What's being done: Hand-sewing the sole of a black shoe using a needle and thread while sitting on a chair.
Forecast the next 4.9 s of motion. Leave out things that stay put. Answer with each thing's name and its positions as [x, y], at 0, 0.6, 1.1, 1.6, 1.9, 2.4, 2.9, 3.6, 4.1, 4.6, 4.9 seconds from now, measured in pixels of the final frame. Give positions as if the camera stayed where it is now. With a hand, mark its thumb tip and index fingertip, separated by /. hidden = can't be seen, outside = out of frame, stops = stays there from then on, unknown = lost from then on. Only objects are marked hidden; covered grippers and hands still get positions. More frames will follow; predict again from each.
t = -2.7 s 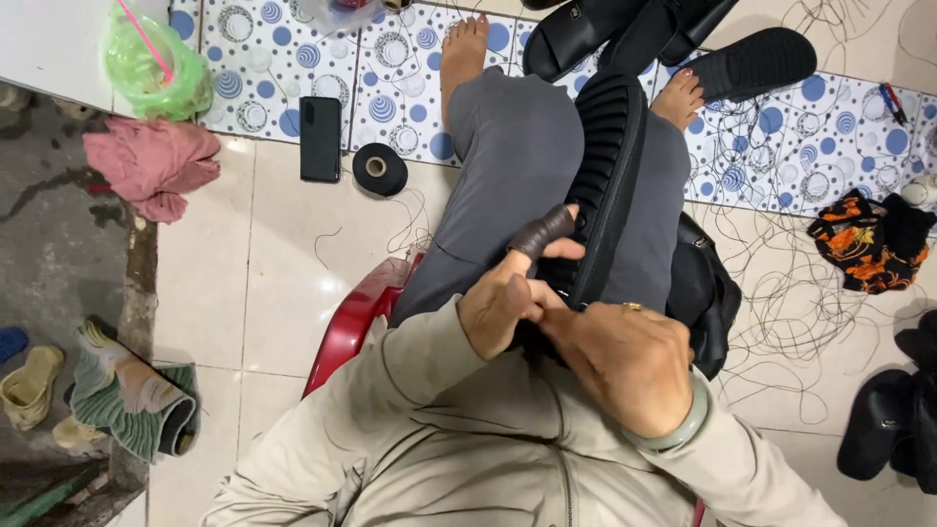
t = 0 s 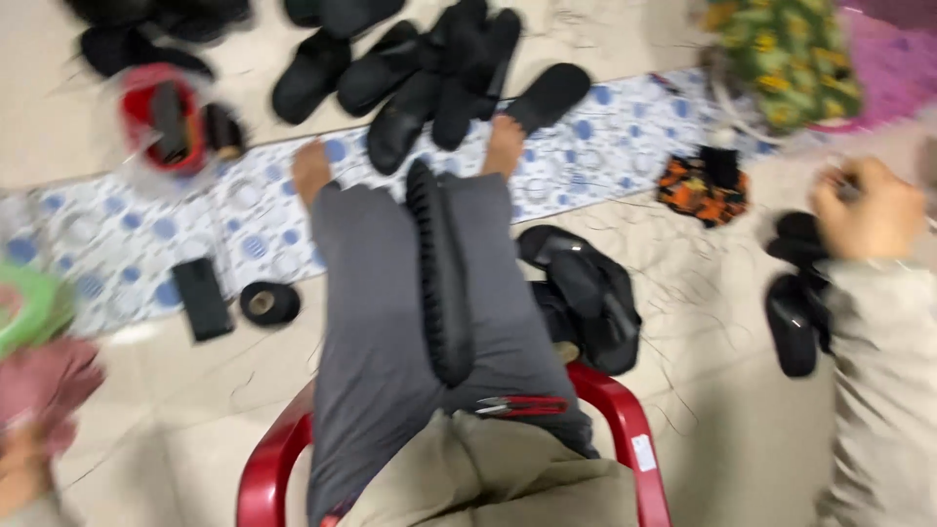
black slide sandal with ribbed sole: [439, 274] [439, 274] [439, 274] [439, 274] [439, 274] [433, 250] [432, 247] [416, 249] [387, 261] stops
wooden-handled sewing awl: [848, 187] [727, 243] [485, 355] [538, 303] [535, 336] [465, 341] [457, 337] [447, 344] [431, 353] [431, 353] [448, 348]
black sewing thread: [373, 378] [380, 345] [353, 345] [343, 330] [391, 363] [347, 363] [347, 363] [347, 363] [371, 354] [357, 354] [361, 354]
left hand: [64, 406]/[94, 372] [223, 341]/[235, 324] [392, 339]/[437, 267] [457, 315]/[446, 275] [360, 369]/[336, 357] [473, 355]/[418, 284] [468, 352]/[420, 283] [465, 379]/[420, 296] [433, 411]/[429, 442] [465, 435]/[454, 332] [419, 403]/[437, 309]
right hand: [829, 182]/[836, 176] [668, 211]/[669, 202] [454, 321]/[457, 319] [511, 296]/[505, 293] [517, 343]/[515, 340] [502, 353]/[471, 325] [499, 349]/[468, 318] [476, 350]/[440, 316] [464, 428]/[440, 414] [462, 378]/[457, 368] [424, 373]/[433, 373]

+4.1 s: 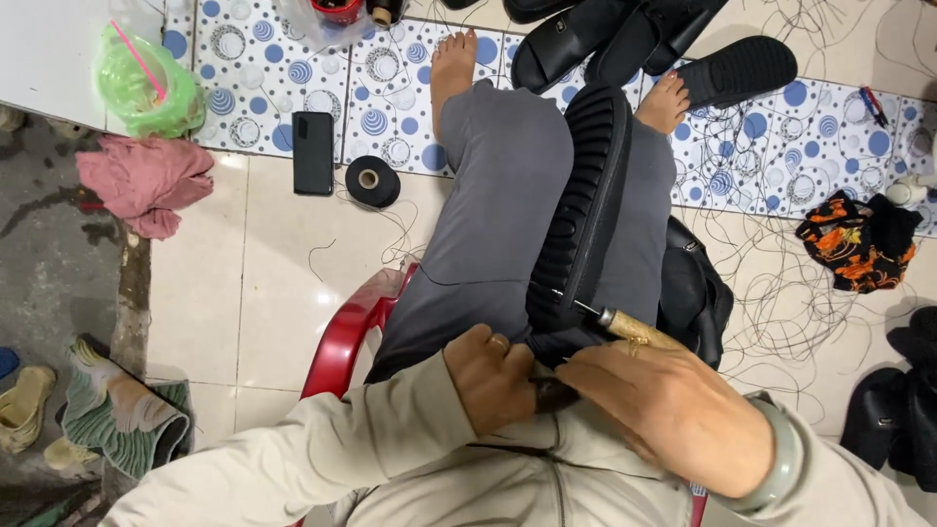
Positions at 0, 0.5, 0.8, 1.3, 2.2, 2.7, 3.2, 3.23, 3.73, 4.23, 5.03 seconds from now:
black slide sandal with ribbed sole: [581, 205] [581, 205] [581, 205] [581, 205] [592, 194] [593, 194] [590, 199] [590, 199] [596, 201] [598, 195] [587, 202]
wooden-handled sewing awl: [627, 325] [627, 325] [624, 321] [620, 315] [606, 309] [601, 306] [657, 375] [669, 368] [615, 331] [622, 333] [637, 335]
black sewing thread: [476, 283] [472, 279] [478, 281] [552, 289] [548, 291] [554, 295] [595, 346] [595, 346] [453, 288] [463, 282] [572, 330]
left hand: [530, 365]/[516, 392] [581, 407]/[588, 296] [567, 360]/[589, 267] [554, 289]/[555, 265] [551, 313]/[557, 263] [549, 310]/[557, 240] [542, 311]/[552, 272] [525, 312]/[540, 278] [580, 336]/[546, 319] [576, 328]/[544, 312] [550, 339]/[518, 343]
right hand: [583, 399]/[557, 375] [608, 351]/[606, 339] [566, 330]/[570, 332] [613, 322]/[627, 310] [592, 315]/[586, 279] [609, 316]/[589, 287] [668, 381]/[664, 389] [670, 373]/[665, 384] [600, 344]/[597, 329] [908, 344]/[848, 277] [601, 332]/[603, 345]

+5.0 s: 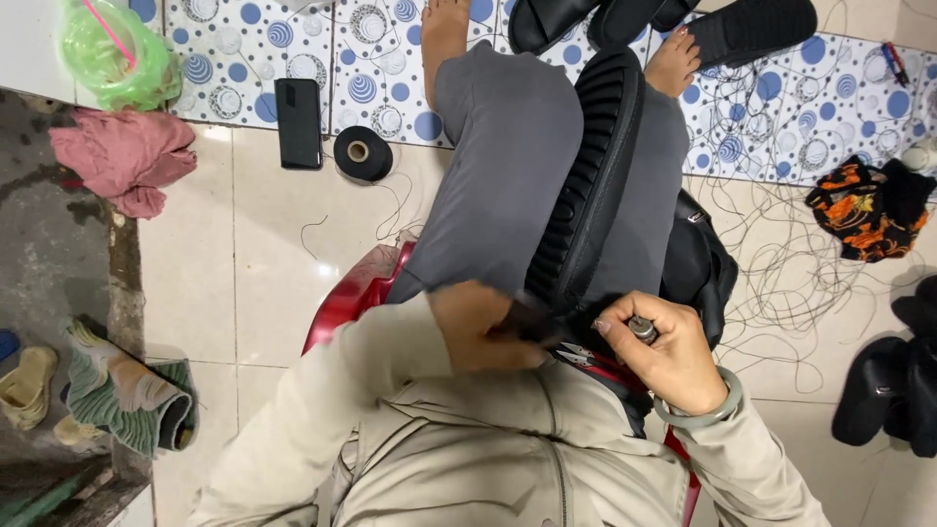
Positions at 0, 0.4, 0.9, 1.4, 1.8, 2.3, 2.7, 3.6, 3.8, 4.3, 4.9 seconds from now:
black slide sandal with ribbed sole: [589, 179] [589, 179] [589, 179] [592, 181] [591, 177] [587, 171] [589, 172] [597, 165] [592, 172] [608, 182] [593, 186]
wooden-handled sewing awl: [640, 328] [615, 318] [607, 287] [596, 286] [597, 295] [602, 289] [610, 290] [623, 296] [670, 343] [633, 299] [646, 305]
black sewing thread: [571, 319] [547, 205] [501, 242] [464, 215] [464, 215] [464, 215] [438, 265] [445, 281] [454, 253] [456, 259] [483, 294]
left hand: [548, 333]/[513, 335] outside/[565, 8] [488, 235]/[445, 158] [565, 304]/[557, 225] [555, 306]/[553, 221] [549, 296]/[548, 221] [549, 346]/[537, 330] [583, 307]/[552, 253] [570, 310]/[547, 281] [575, 322]/[547, 304] [509, 361]/[459, 351]
right hand: [602, 320]/[604, 334] [587, 298]/[609, 328] [635, 316]/[613, 275] [624, 311]/[601, 273] [617, 313]/[598, 265] [582, 302]/[588, 241] [601, 307]/[595, 252] [651, 310]/[611, 262] [683, 354]/[669, 344] [612, 321]/[603, 311] [760, 322]/[730, 287]

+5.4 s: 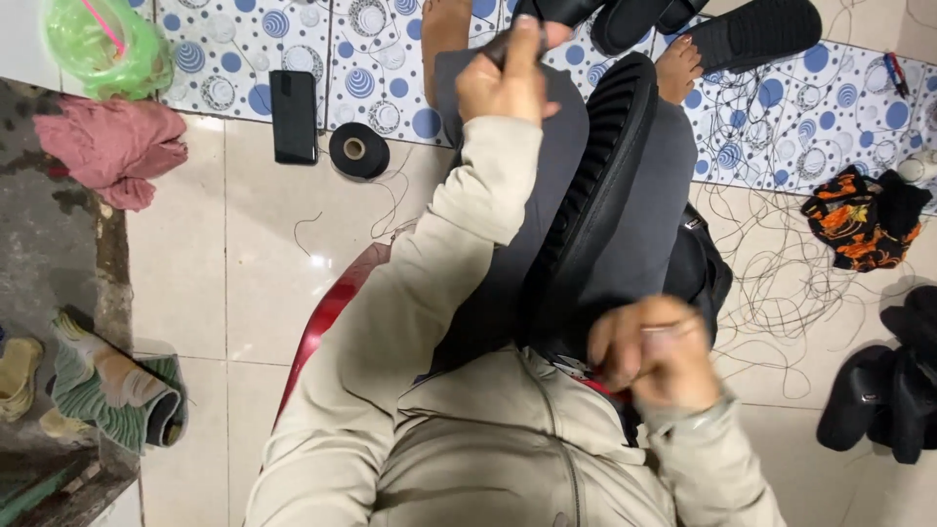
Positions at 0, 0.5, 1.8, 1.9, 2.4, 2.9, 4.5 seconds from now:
wooden-handled sewing awl: [659, 334] [688, 320] [616, 319] [609, 313] [608, 310] [604, 313] hidden
black sewing thread: [527, 220] [485, 238] [457, 229] [457, 229] [516, 284] [554, 285] hidden
left hand: [522, 25]/[554, 33] [433, 165]/[390, 139] [561, 301]/[556, 240] [543, 301]/[550, 237] [510, 287]/[508, 283] [547, 314]/[533, 296] [531, 334]/[547, 332]
right hand: [628, 331]/[641, 356] [680, 340]/[682, 285] [607, 340]/[607, 273] [603, 330]/[598, 269] [591, 326]/[602, 262] [598, 321]/[592, 271] [755, 322]/[763, 290]

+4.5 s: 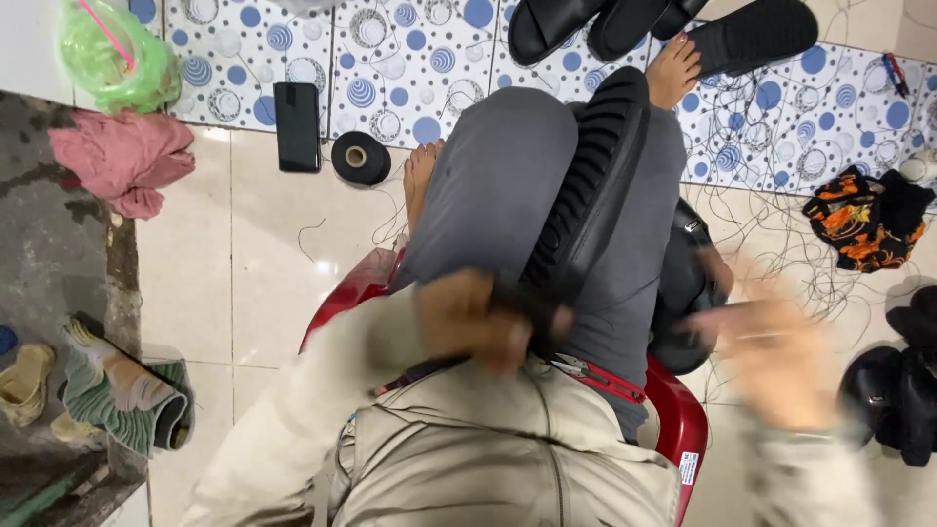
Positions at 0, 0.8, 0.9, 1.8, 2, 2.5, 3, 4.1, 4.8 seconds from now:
wooden-handled sewing awl: hidden [669, 288] [596, 287] [588, 288] [581, 285] [597, 296] [594, 288] [612, 296] [634, 323]
black sewing thread: hidden [467, 247] [466, 245] [447, 219] [447, 219] [447, 219] [554, 278] hidden hidden
left hand: [522, 332]/[538, 331] [394, 176]/[345, 152] [506, 276]/[470, 214] [547, 311]/[546, 235] [545, 288]/[543, 235] [544, 309]/[540, 236] [549, 291]/[540, 289] [526, 315]/[516, 243] [532, 186]/[534, 192]
right hand: [744, 319]/[752, 288] [672, 309]/[665, 255] [624, 322]/[602, 273] [612, 318]/[592, 275] [604, 311]/[589, 277] [579, 308]/[595, 276] [587, 298]/[589, 247] [603, 302]/[596, 292] [613, 320]/[612, 294]

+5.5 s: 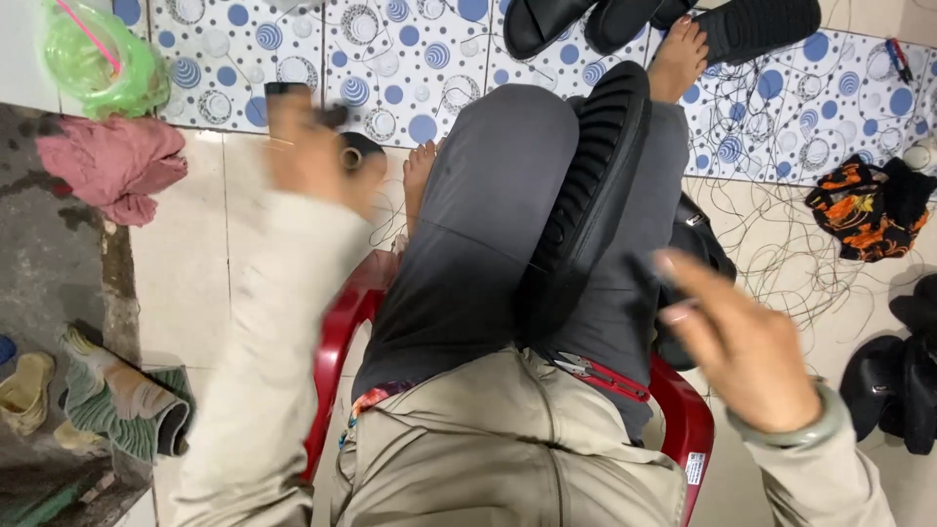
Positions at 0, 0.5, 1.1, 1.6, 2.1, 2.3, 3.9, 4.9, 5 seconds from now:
black slide sandal with ribbed sole: [586, 198] [592, 192] [590, 188] [584, 193] [600, 182] [595, 181] [566, 243] [580, 248] [581, 245]
wooden-handled sewing awl: [676, 290] [592, 284] [586, 278] [604, 292] [599, 293] [698, 322] [625, 344] [581, 332] [582, 331]
black sewing thread: [468, 239] [425, 245] [425, 245] [525, 268] [555, 267] [619, 295] hidden hidden hidden
left hand: [393, 174]/[339, 152] [554, 332]/[545, 233] [542, 312]/[542, 231] [517, 297]/[506, 279] [555, 293]/[531, 277] [569, 311]/[573, 244] [493, 164]/[528, 152] [548, 382]/[570, 249] [550, 379]/[570, 249]
right hand: [680, 307]/[672, 257] [619, 315]/[597, 274] [591, 301]/[585, 279] [588, 304]/[597, 252] [598, 303]/[590, 258] [699, 340]/[677, 283] [589, 351]/[608, 353] [615, 364]/[590, 321] [614, 361]/[589, 321]

